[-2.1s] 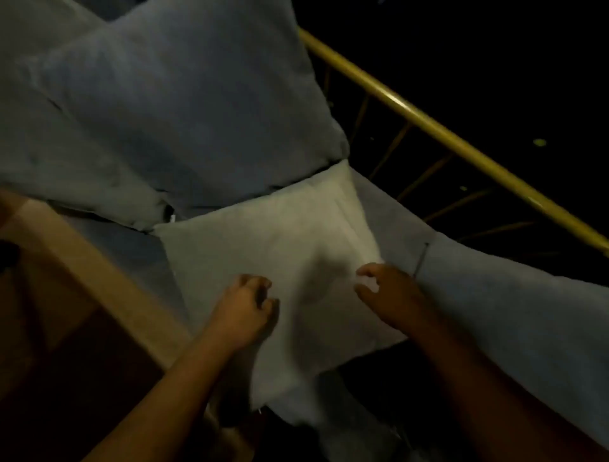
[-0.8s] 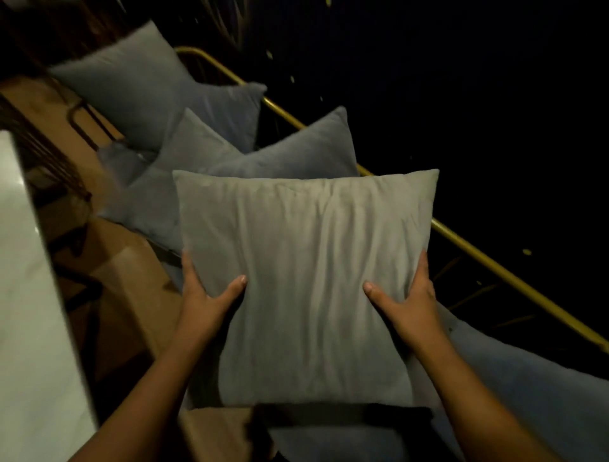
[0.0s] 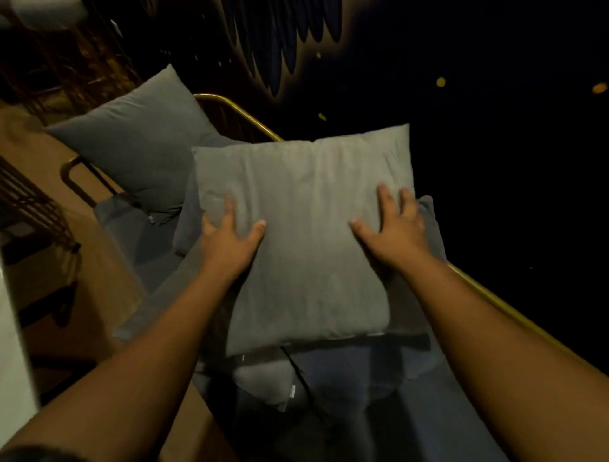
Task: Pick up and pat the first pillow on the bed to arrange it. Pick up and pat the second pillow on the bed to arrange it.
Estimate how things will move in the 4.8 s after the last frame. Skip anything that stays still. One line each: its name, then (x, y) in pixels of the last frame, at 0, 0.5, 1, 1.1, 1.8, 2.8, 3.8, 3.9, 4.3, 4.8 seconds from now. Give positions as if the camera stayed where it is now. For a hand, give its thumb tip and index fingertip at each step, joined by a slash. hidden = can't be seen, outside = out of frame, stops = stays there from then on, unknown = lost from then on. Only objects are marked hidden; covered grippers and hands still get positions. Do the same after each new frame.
light gray pillow: (309, 238) (301, 225) stops
left hand: (262, 219)/(226, 195) (355, 270)/(348, 249) outside outside outside outside outside outside (493, 420)/(460, 373) (257, 211)/(244, 192)
right hand: (354, 218)/(386, 183) (395, 277)/(414, 248) outside outside outside outside outside outside (501, 413)/(505, 386) (350, 192)/(366, 176)

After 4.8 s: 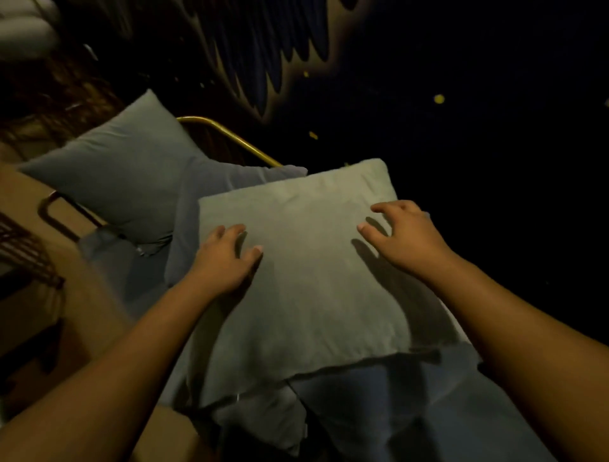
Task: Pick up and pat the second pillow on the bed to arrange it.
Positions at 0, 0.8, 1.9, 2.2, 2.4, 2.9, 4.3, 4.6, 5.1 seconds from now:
light gray pillow: (309, 281) (336, 278) outside outside outside hidden hidden hidden hidden
blue velvet pillow: (381, 391) (381, 391) (381, 391) (381, 391) (381, 391) (381, 391) (381, 391) (388, 305) (373, 321)
left hand: (258, 248)/(241, 227) (253, 241)/(218, 222) outside outside outside outside (374, 315)/(368, 276) (398, 301)/(388, 257) (380, 285)/(364, 248)
right hand: (358, 224)/(373, 204) (407, 240)/(454, 199) outside outside outside outside (410, 354)/(424, 344) (417, 343)/(438, 342) (434, 358)/(446, 372)

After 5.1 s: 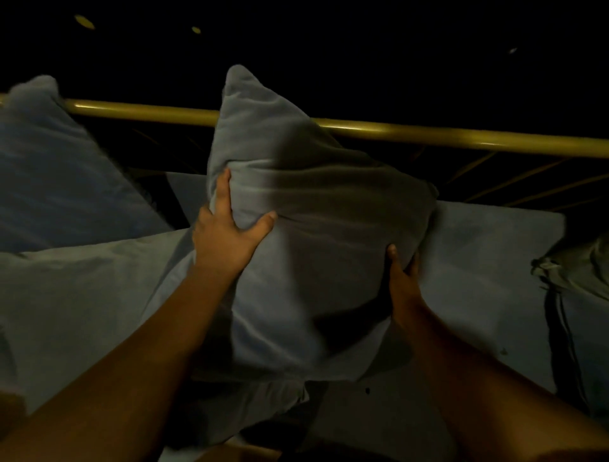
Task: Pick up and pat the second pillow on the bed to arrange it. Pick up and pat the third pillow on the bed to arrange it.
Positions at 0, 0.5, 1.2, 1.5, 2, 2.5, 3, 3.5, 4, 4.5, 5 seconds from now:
blue velvet pillow: (304, 243) (336, 257) (561, 320) (520, 334) outside outside stops
gray pillow with white tag: (76, 310) (76, 310) (76, 310) (76, 310) (76, 310) (76, 310) (76, 310) (136, 357) (124, 363) outside outside
left hand: (275, 210)/(221, 166) (306, 301)/(208, 218) outside outside outside outside (223, 417)/(210, 372) (75, 361)/(25, 329) (32, 372)/(11, 336) outside outside
right hand: (392, 243)/(412, 240) (459, 325)/(502, 288) unknown

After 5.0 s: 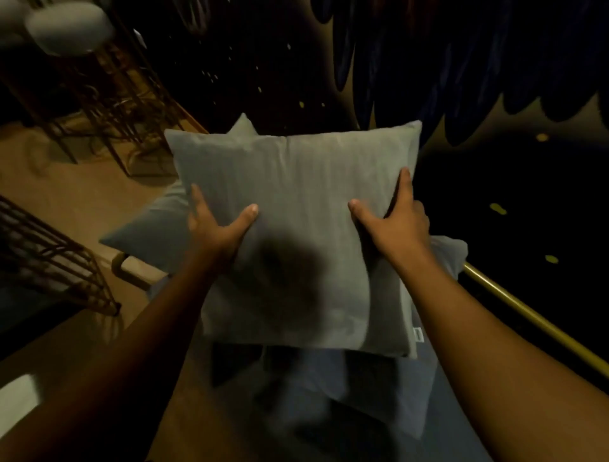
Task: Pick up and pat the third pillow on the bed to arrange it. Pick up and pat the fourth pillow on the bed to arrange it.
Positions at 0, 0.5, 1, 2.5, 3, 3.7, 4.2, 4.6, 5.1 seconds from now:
gray pillow with white tag: (304, 238) (302, 232) (275, 232) stops
left hand: (253, 205)/(193, 182) (311, 236)/(291, 197) outside/(571, 431) unknown
right hand: (354, 200)/(409, 166) (346, 234)/(371, 208) outside unknown

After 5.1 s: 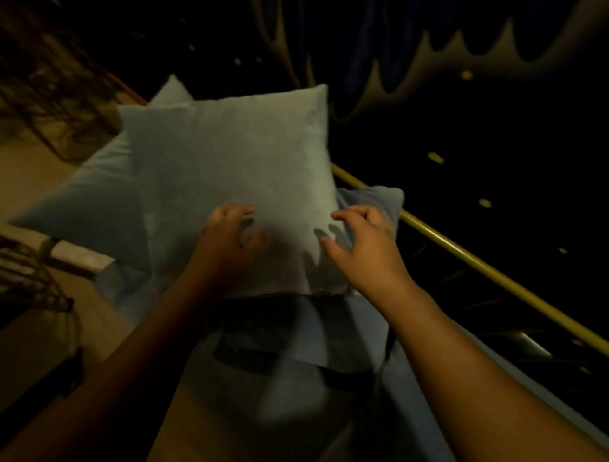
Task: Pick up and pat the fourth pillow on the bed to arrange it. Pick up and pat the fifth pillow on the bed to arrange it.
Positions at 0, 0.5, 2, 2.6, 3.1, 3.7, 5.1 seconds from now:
gray pillow with white tag: (238, 191) (272, 208) outside outside outside outside outside
gray velvet pillow: (95, 205) (95, 205) (95, 205) (95, 205) (95, 205) (95, 205) (153, 178)
left hand: (263, 231)/(252, 214) (182, 190)/(148, 184) (547, 340)/(516, 270) outside/(576, 273) outside (476, 363)/(478, 301) (144, 219)/(82, 211)
right hand: (321, 238)/(332, 214) (272, 173)/(319, 141) outside outside outside (527, 394)/(545, 344) (188, 155)/(207, 120)

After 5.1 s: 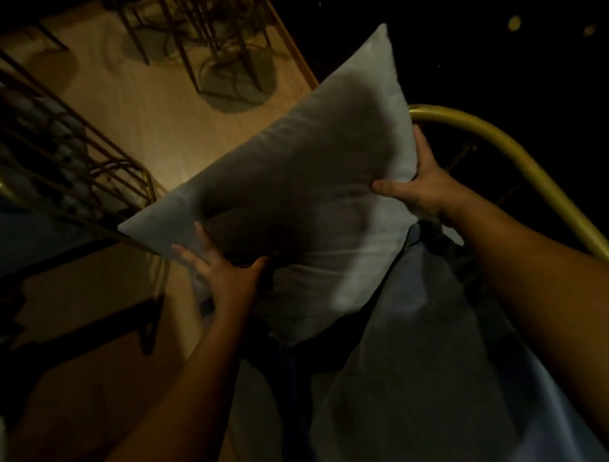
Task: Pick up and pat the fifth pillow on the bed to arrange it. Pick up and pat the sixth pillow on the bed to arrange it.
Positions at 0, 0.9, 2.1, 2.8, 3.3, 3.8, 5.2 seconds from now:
gray velvet pillow: (300, 200) outside hidden outside outside stops
blue velvet pillow: (438, 362) (438, 362) (438, 362) (438, 362) (438, 362) (438, 362) (352, 310)
left hand: (268, 253)/(197, 222) outside unknown

